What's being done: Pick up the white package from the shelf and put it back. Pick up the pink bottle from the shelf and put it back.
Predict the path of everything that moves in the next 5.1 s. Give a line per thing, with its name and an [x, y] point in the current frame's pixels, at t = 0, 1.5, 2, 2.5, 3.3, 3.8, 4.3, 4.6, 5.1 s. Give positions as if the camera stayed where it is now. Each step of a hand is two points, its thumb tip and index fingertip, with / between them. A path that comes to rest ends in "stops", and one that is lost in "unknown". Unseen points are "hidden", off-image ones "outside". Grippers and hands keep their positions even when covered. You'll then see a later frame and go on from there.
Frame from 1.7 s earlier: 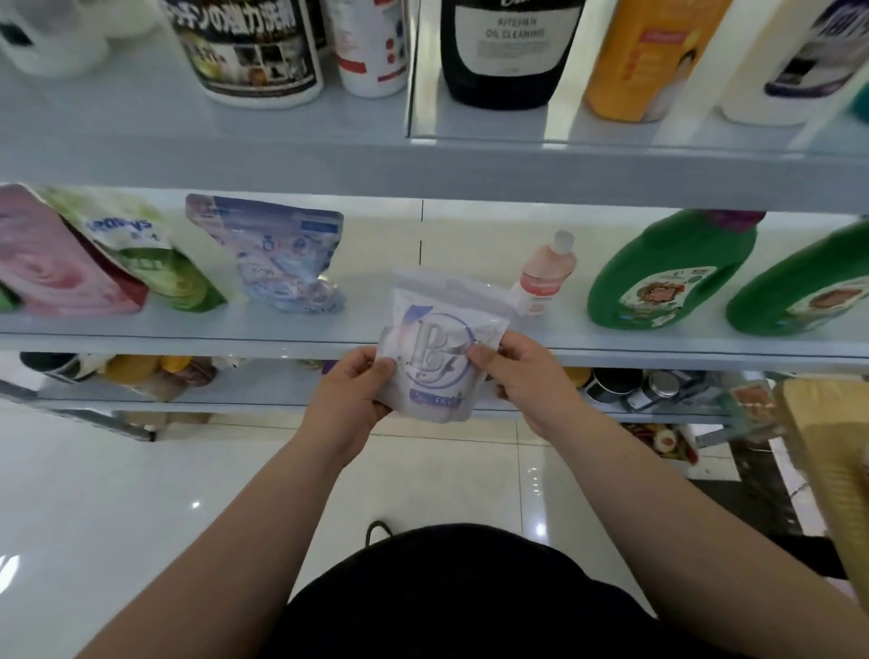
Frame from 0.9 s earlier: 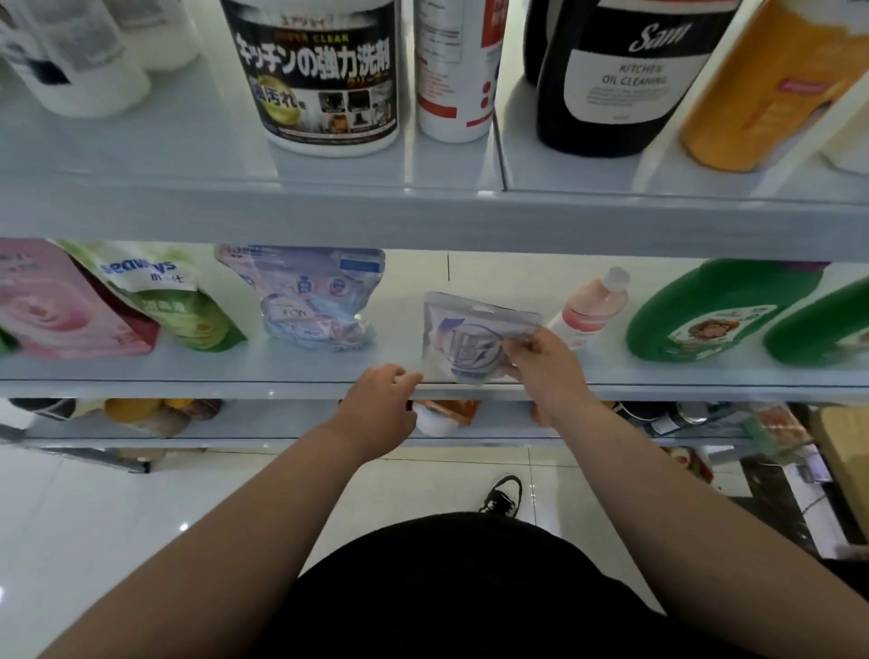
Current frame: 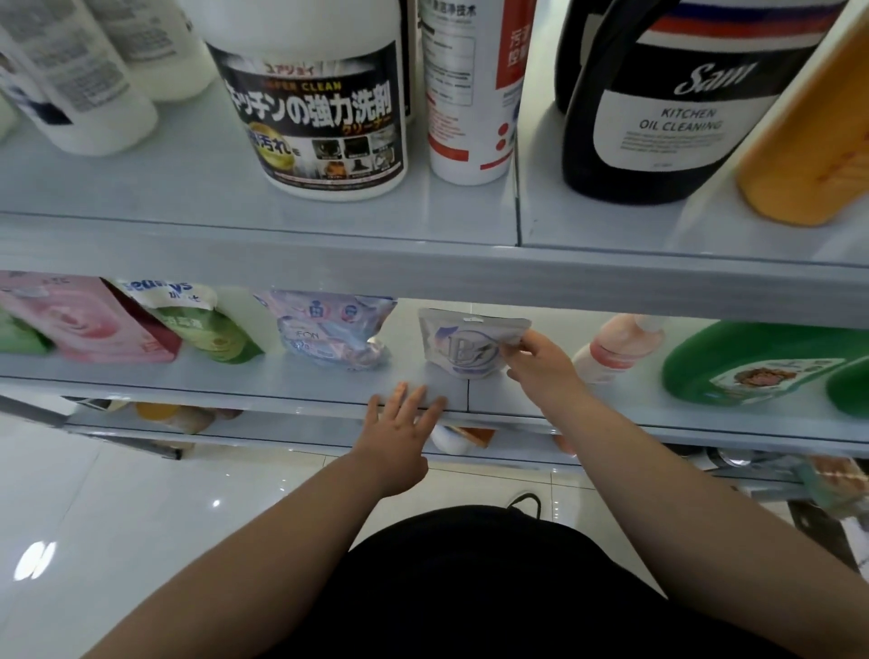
small pink bottle: [618, 347] [644, 382] [717, 440] [656, 491] [684, 550] [773, 546] [781, 543] [731, 545] [677, 656]
left hand: [420, 453]/[439, 394] [651, 380]/[629, 363] [775, 486]/[681, 444] [656, 570]/[627, 480] [648, 555]/[674, 578] [793, 578]/[744, 521] [803, 549]/[753, 493] [784, 578]/[712, 494] outside/[683, 579]
right hand: [501, 345]/[493, 343] [702, 420]/[691, 424] [741, 406]/[663, 399] [690, 451]/[649, 414] [707, 497]/[690, 474] [802, 507]/[783, 456] [817, 486]/[812, 461] [790, 499]/[766, 487] [759, 573]/[733, 563]

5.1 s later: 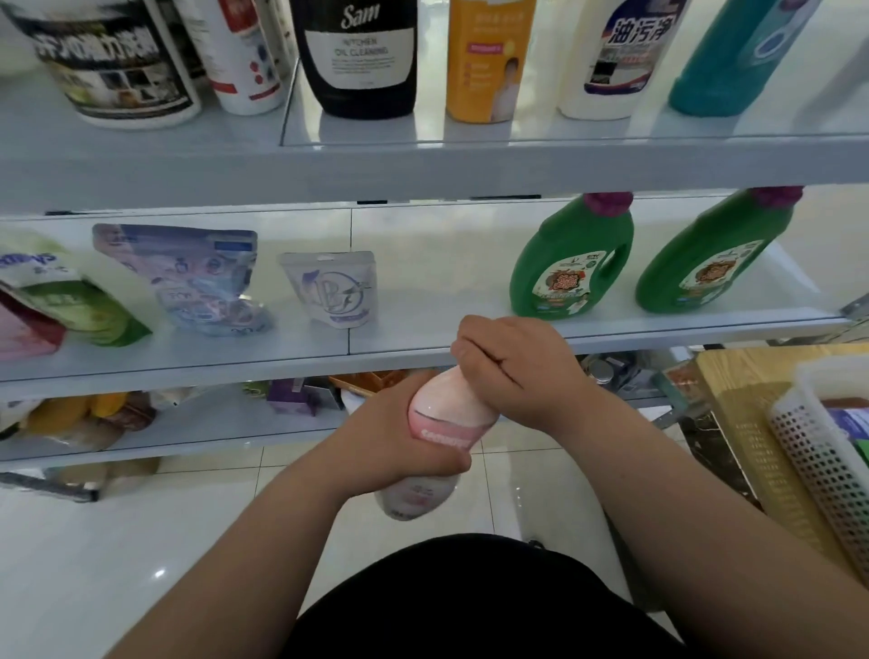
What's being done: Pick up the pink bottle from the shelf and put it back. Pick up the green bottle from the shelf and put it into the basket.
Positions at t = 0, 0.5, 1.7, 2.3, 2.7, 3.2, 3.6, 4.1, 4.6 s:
small pink bottle: [441, 428] [391, 430] [442, 285] [427, 277] stops
green detergent bottle: [572, 260] [572, 260] [572, 260] [572, 260] [572, 260] [572, 260] [579, 259] [587, 307] [540, 365]
magenta bottle cap: [608, 202] [608, 202] [608, 202] [608, 202] [608, 202] [608, 202] [614, 206] [636, 206] [563, 256]
left hand: [471, 461]/[462, 392] [376, 433]/[407, 423] [390, 397]/[397, 349] [389, 406]/[397, 363] [409, 423]/[405, 401] [515, 362]/[506, 330] [576, 280]/[535, 234] [592, 296]/[557, 280] [557, 372]/[482, 324]
right hand: [462, 338]/[475, 358] [406, 332]/[408, 347] [418, 292]/[455, 256] [410, 290]/[441, 258] [451, 403]/[451, 389] [556, 400]/[552, 388] [613, 361]/[610, 361] [622, 322]/[624, 310] [564, 386]/[557, 359]

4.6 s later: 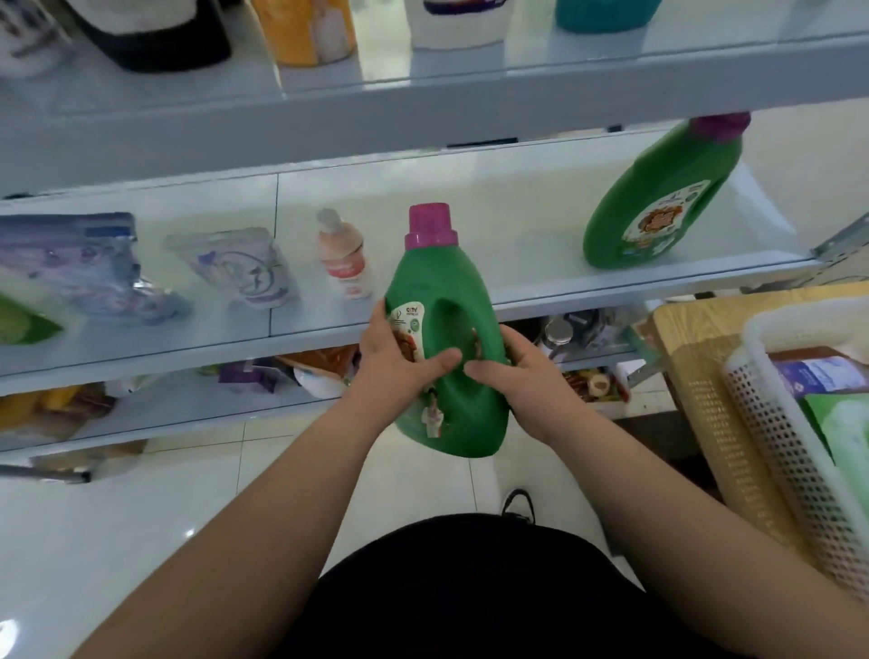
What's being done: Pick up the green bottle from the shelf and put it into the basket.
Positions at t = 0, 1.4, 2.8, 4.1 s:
green detergent bottle: [445, 342] [540, 383] [450, 421] [446, 465]
magenta bottle cap: [430, 226] [585, 250] [534, 392] [553, 444]
left hand: [457, 351]/[392, 300] [481, 365]/[520, 381] [462, 464]/[426, 391] [460, 501]/[427, 424]
right hand: [463, 366]/[462, 336] [582, 371]/[536, 337] [528, 368]/[524, 367] [531, 418]/[524, 370]

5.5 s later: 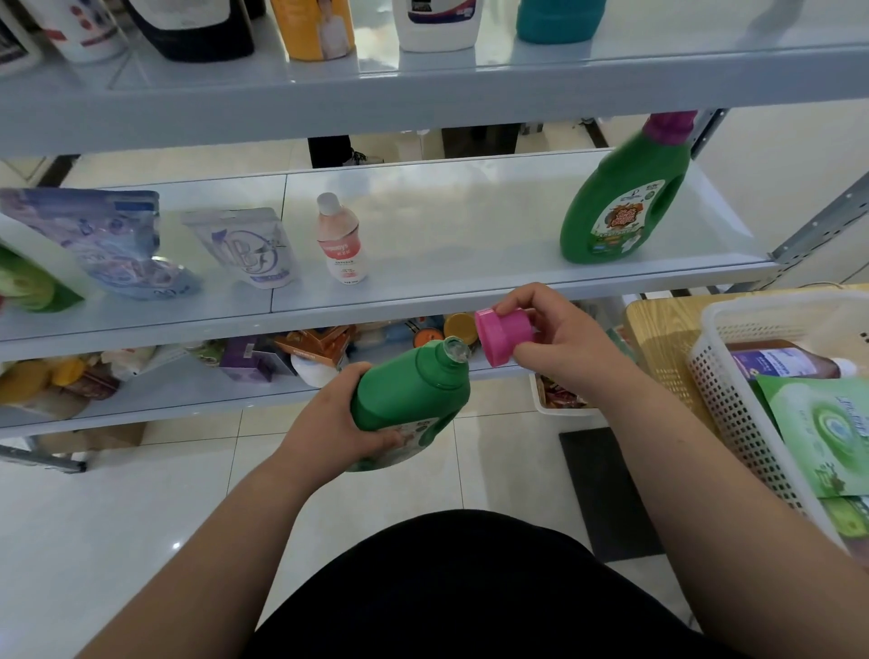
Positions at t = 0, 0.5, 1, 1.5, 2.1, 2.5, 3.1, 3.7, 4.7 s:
green detergent bottle: [403, 401] [399, 401] [397, 395] [394, 392] [393, 385] [402, 390] [427, 389] [657, 408] [797, 403]
magenta bottle cap: [504, 334] [472, 356] [467, 352] [461, 341] [463, 337] [461, 337] [453, 260] [778, 321] outside
left hand: [403, 440]/[388, 376] [405, 430]/[388, 361] [400, 424]/[385, 354] [397, 418]/[378, 348] [390, 416]/[372, 343] [400, 418]/[381, 351] [373, 344]/[369, 323] [625, 384]/[642, 357] [820, 361]/[838, 344]
right hand: [513, 357]/[498, 315] [482, 376]/[458, 338] [462, 353]/[470, 338] [461, 343]/[457, 324] [460, 344]/[457, 323] [446, 310]/[464, 320] [476, 376]/[468, 373] [754, 442]/[756, 431] outside

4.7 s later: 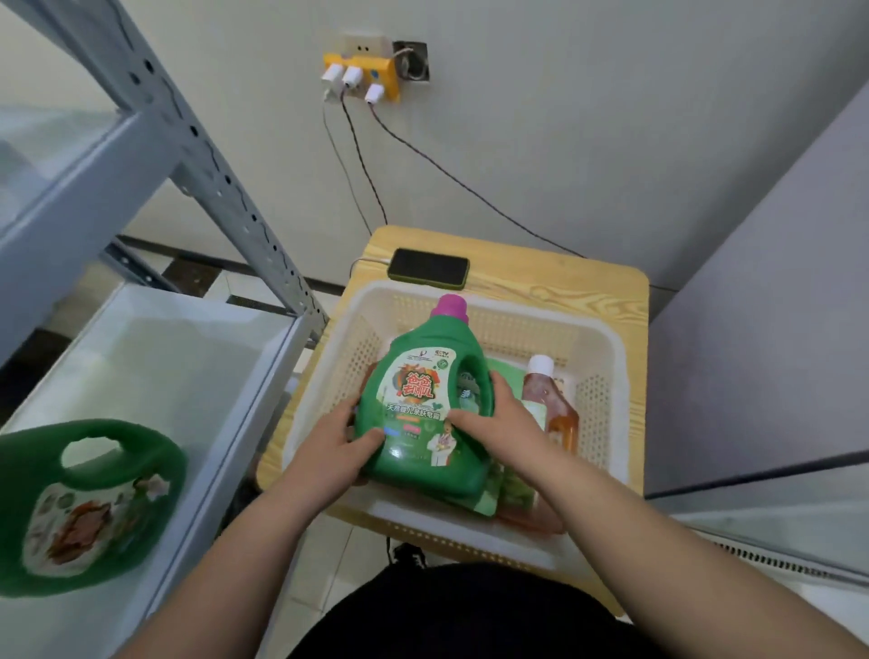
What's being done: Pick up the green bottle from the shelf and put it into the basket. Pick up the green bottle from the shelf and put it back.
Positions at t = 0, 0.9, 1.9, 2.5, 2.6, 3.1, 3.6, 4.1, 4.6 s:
green detergent bottle: [425, 404] [394, 393] [395, 384] stops
magenta bottle cap: [451, 308] [404, 316] stops
green detergent bottle: [84, 505] [84, 505] [84, 505] [84, 505] [84, 505] [97, 488] [96, 521] outside outside
left hand: [380, 425]/[374, 393] [367, 415]/[369, 374] outside outside outside [171, 651]/[124, 602] [151, 650]/[97, 629] outside outside
right hand: [444, 411]/[475, 369] [387, 425]/[414, 379] outside outside/[222, 651] [188, 616]/[187, 579] [119, 457]/[86, 405] [141, 515]/[134, 515] outside outside

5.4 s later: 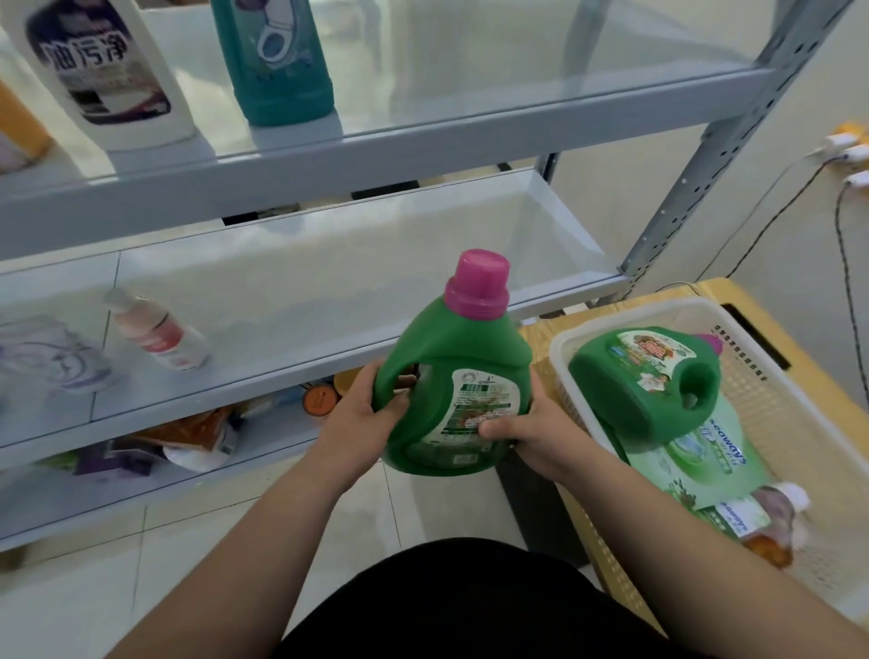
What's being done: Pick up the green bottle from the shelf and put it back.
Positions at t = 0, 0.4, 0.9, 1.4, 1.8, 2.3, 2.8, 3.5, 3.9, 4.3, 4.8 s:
green detergent bottle: [455, 378] [451, 395] [420, 423] [449, 413] [460, 403] [435, 410] [411, 421] [327, 419] [402, 340] [432, 276] [429, 267]
left hand: [407, 392]/[409, 357] [412, 401]/[408, 390] [428, 419]/[423, 386] [420, 425]/[416, 383] [440, 419]/[419, 381] [417, 466]/[392, 395] [386, 484]/[363, 407] [304, 456]/[293, 382] [383, 373]/[362, 321] [386, 357]/[371, 318] [376, 374]/[377, 333]
right hand: [477, 439]/[487, 370] [508, 351]/[449, 368] [429, 390]/[441, 368] [466, 397]/[495, 348] [521, 374]/[511, 359] [491, 353]/[496, 358] [459, 352]/[471, 371] [385, 396]/[385, 375] [449, 343]/[448, 325] [474, 267]/[472, 250] [471, 256]/[467, 237]

